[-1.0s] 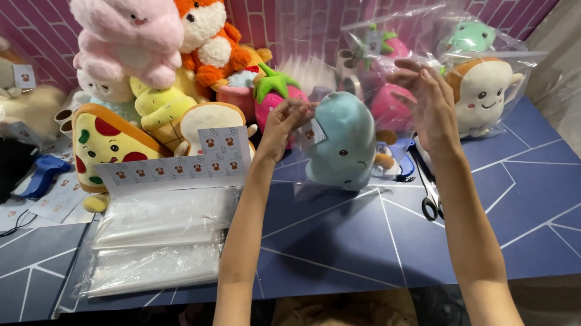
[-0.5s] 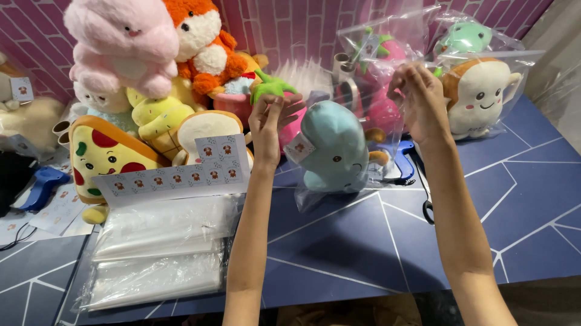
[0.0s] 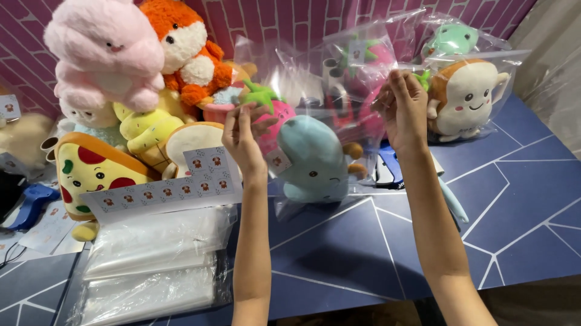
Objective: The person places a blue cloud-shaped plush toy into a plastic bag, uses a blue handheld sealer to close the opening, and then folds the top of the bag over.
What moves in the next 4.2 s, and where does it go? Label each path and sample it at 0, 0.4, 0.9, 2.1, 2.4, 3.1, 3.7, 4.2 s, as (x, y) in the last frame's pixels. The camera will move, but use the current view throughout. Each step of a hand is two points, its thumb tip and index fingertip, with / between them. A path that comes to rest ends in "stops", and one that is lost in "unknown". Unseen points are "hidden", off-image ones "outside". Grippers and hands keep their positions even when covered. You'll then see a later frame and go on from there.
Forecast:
blue cloud plush in clear plastic bag: (313, 156) (304, 146) (306, 144) (313, 132) (314, 136) (327, 163) (319, 171) (318, 158)
left hand: (242, 108)/(255, 104) (230, 104)/(241, 102) (237, 108)/(245, 108) (241, 70)/(243, 71) (244, 67)/(229, 72) (324, 112)/(332, 110) (278, 101)/(311, 112) (215, 106)/(255, 67)
right hand: (395, 73)/(390, 85) (383, 64)/(378, 77) (385, 75)/(385, 76) (396, 70)/(393, 73) (389, 84)/(393, 87) (354, 117)/(357, 115) (374, 96)/(372, 79) (377, 88)/(382, 94)

